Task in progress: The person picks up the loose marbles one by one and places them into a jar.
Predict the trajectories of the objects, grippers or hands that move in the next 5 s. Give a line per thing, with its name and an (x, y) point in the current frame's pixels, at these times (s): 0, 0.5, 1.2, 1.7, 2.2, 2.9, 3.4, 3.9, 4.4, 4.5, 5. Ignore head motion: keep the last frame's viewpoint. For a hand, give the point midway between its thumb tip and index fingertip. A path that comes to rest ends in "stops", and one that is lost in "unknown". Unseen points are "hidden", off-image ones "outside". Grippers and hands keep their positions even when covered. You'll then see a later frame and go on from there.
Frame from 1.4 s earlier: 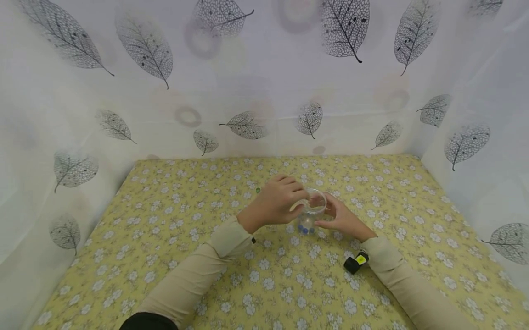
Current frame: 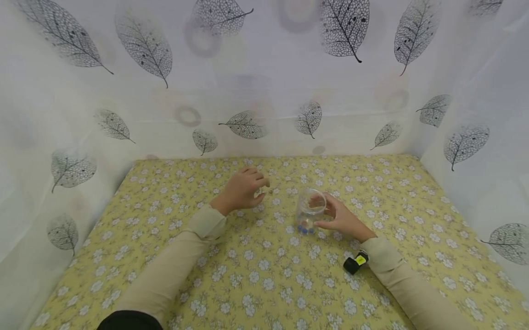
green glass marble: (258, 190) (258, 190) (258, 190) (259, 190) (266, 187) (292, 193) (303, 199) hidden hidden hidden hidden
left hand: (266, 190) (260, 190) (258, 189) (258, 189) (266, 188) (293, 193) (303, 200) (307, 202) (298, 195) (294, 194) (275, 193)

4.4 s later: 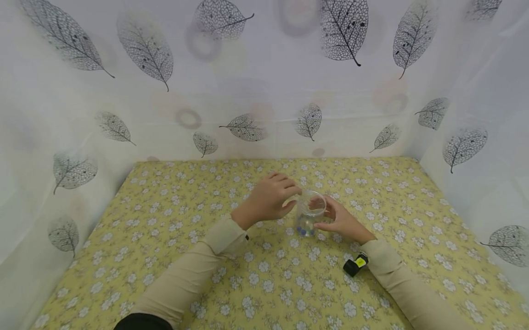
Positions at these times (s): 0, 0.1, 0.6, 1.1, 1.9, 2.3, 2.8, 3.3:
left hand: (298, 197) (294, 196) (275, 195) (271, 194) stops

